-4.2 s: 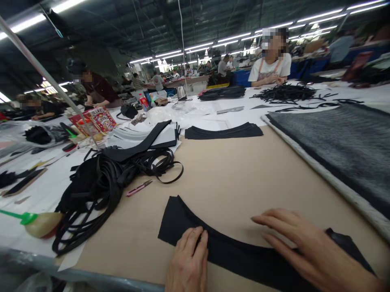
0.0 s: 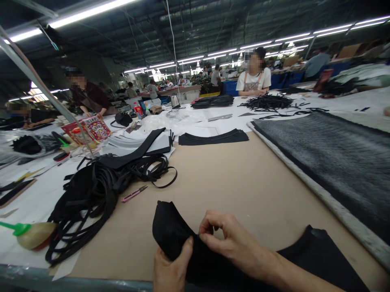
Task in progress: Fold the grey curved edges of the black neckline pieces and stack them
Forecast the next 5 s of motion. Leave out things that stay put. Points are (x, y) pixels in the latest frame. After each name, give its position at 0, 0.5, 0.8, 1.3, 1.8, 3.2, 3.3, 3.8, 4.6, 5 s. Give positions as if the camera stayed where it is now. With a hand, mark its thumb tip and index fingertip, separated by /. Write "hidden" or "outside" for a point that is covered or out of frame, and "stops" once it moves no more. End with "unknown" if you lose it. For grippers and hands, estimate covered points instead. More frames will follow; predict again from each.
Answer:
black curved neckline piece: (235, 274) (233, 276) (233, 278) (231, 280) (237, 279) (238, 278) (237, 277) (243, 274) (245, 274) (247, 274)
left hand: (192, 233)/(188, 237) (191, 236)/(188, 238) (192, 238)/(188, 241) (194, 239)/(189, 242) (192, 237)/(187, 239) (195, 238)/(191, 241) (196, 238)/(192, 241) (198, 240)/(191, 243) (200, 243)/(192, 245) (195, 236)/(187, 230)
right hand: (206, 235)/(203, 240) (201, 227)/(201, 239) (203, 232)/(204, 242) (201, 235)/(202, 241) (199, 227)/(204, 243) (195, 227)/(200, 238) (195, 228)/(201, 238) (186, 213)/(193, 225) (183, 212)/(189, 223) (195, 206)/(193, 221)

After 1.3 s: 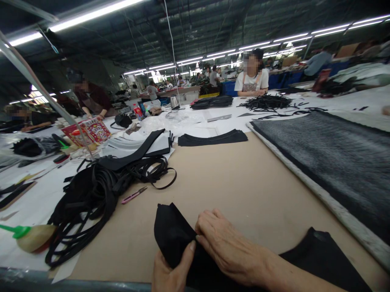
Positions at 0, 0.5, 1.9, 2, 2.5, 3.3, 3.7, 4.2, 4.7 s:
black curved neckline piece: (229, 281) (235, 279) (236, 278) (235, 277) (240, 273) (243, 274) (243, 275) (244, 276) (246, 281)
left hand: (192, 240)/(187, 243) (190, 239)/(186, 240) (193, 239)/(190, 242) (194, 239)/(191, 242) (196, 241)/(189, 244) (198, 244)/(191, 246) (194, 237)/(186, 231) stops
right hand: (200, 235)/(200, 242) (196, 228)/(202, 244) (193, 228)/(199, 239) (193, 229)/(199, 239) (184, 214)/(191, 226) (181, 213)/(188, 224) (193, 207)/(192, 222) (201, 234)/(214, 245) (203, 234)/(212, 247)

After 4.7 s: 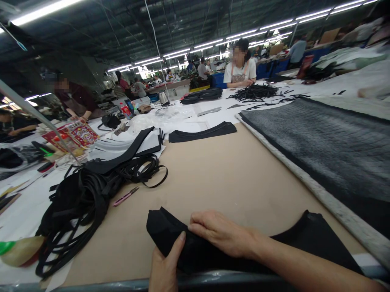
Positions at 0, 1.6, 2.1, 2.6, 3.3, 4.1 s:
black curved neckline piece: (235, 264) (196, 144) (211, 131) stops
left hand: (183, 230)/(178, 224) (169, 130)/(167, 131) (194, 145)/(195, 143) (278, 186)/(289, 182) (330, 196)/(360, 192) (357, 203)/(369, 200)
right hand: (191, 227)/(200, 237) (224, 122)/(225, 119) (242, 127)/(237, 125) outside outside unknown

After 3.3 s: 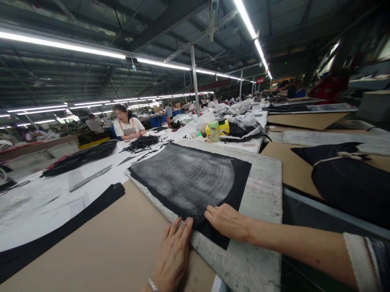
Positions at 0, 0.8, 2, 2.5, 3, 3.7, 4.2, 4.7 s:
black curved neckline piece: (235, 199) (245, 178) hidden hidden hidden (254, 122) (268, 97) (234, 103)
left hand: (182, 237)/(193, 218) (195, 228)/(198, 220) (212, 222)/(218, 210) unknown
right hand: (214, 216)/(211, 220) (256, 160)/(252, 164) unknown

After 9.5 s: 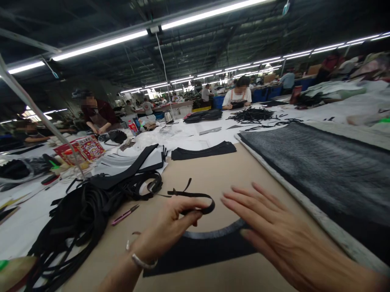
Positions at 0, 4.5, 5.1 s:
thin black fabric strip: (204, 203) (232, 283) (223, 242)
left hand: (202, 213)/(208, 209) (211, 273)/(213, 284) (210, 236)/(211, 244)
right hand: (246, 238)/(226, 215) (257, 282)/outside (237, 237)/(240, 247)

